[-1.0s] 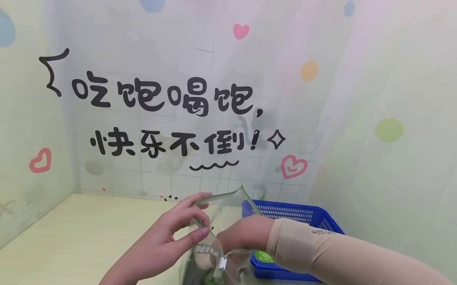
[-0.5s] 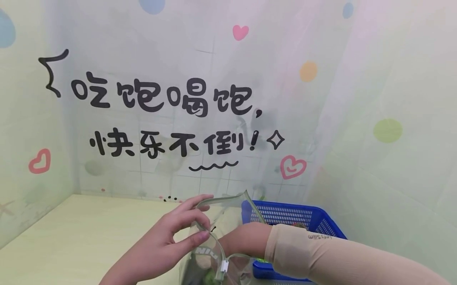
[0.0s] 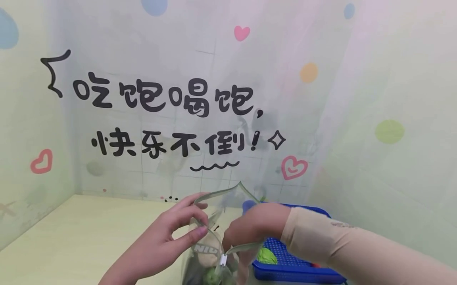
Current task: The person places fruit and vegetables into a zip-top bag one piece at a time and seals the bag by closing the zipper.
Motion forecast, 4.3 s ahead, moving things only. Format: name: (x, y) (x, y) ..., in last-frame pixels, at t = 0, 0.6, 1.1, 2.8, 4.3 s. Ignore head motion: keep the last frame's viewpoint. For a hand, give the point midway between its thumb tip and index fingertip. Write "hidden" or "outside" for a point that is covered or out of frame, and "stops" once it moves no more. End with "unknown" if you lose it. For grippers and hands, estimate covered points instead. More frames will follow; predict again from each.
small green cabbage: (266, 256) (266, 256) (266, 256) (268, 253) (222, 237)

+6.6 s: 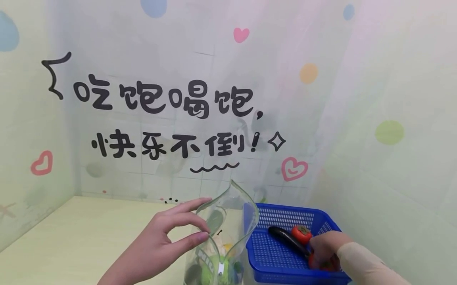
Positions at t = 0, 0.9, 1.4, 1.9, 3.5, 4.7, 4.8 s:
red-orange persimmon: (323, 261) (254, 168) (230, 215) (234, 248) stops
red-orange persimmon: (301, 234) (301, 234) (301, 234) (301, 234) (300, 234) (280, 207) (275, 205)
right hand: (305, 261) (242, 174) (216, 219) (229, 211) (288, 230) (272, 203) (269, 202)

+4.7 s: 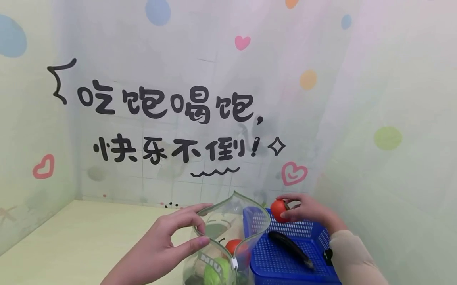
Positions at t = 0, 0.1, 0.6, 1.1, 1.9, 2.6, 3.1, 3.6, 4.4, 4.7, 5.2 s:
red-orange persimmon: (281, 211) (276, 209) (284, 215) (243, 218) (194, 275) stops
dark purple eggplant: (289, 247) (289, 247) (289, 247) (289, 247) (289, 247) (289, 247) (289, 247) (289, 247) (293, 240) (298, 233) (304, 196)
left hand: (199, 238) (199, 237) (200, 239) (199, 242) (198, 242) (198, 244) (200, 243) (204, 240) (205, 237) (208, 233) (207, 224)
right hand: (273, 207) (269, 205) (283, 216) (244, 219) (251, 228) (251, 230) (259, 207) (283, 234) (291, 261) (292, 244) (287, 190)

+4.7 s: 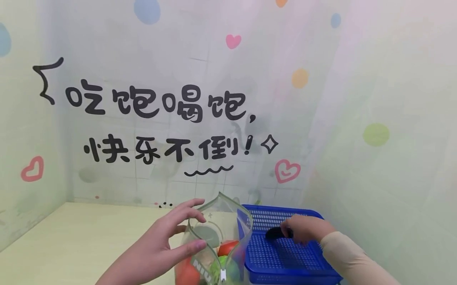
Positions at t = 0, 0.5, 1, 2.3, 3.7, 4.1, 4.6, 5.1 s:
clear zip-top bag: (214, 244) (212, 244) (215, 245) (214, 247) (210, 266) (207, 268) (208, 268) (214, 253)
dark purple eggplant: (280, 233) (276, 197) hidden (235, 245) (230, 272) (230, 275) (235, 275) (232, 270)
left hand: (199, 232) (198, 223) (190, 212) (198, 244) (195, 261) (195, 264) (197, 262) (188, 240)
right hand: (284, 240) (279, 188) (252, 201) (227, 234) (225, 279) outside (222, 281) (238, 226)

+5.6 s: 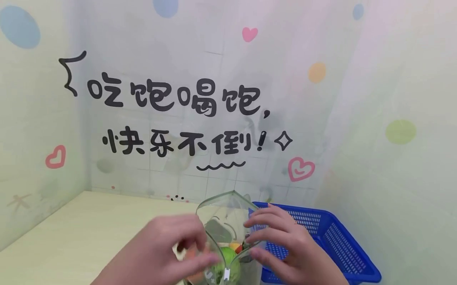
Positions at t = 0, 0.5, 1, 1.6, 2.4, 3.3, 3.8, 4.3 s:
clear zip-top bag: (227, 244) (227, 243) (225, 245) (222, 246) (218, 247) (221, 244) (225, 248) (221, 258)
small green cabbage: (226, 264) (226, 264) (226, 264) (210, 267) (208, 262) (215, 260) (214, 269) (214, 269)
red-orange persimmon: hidden hidden hidden (247, 271) (235, 281) (246, 279) hidden hidden
red-orange persimmon: (194, 265) (194, 265) (194, 265) (195, 251) (212, 236) (215, 236) (213, 237) hidden
dark purple eggplant: (246, 260) (246, 260) (246, 260) (233, 262) (222, 270) (231, 270) hidden hidden
left hand: (205, 255) (197, 264) (197, 277) (176, 259) (155, 206) (163, 212) (189, 232) (189, 244)
right hand: (241, 247) (250, 245) (245, 250) (247, 250) (267, 210) (264, 203) (200, 235) (203, 242)

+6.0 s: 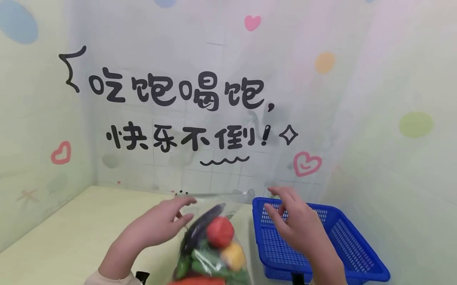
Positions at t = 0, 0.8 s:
red-orange persimmon: (220, 231) (228, 223)
dark purple eggplant: (201, 226) (207, 217)
left hand: (190, 208) (201, 265)
right hand: (259, 198) (246, 220)

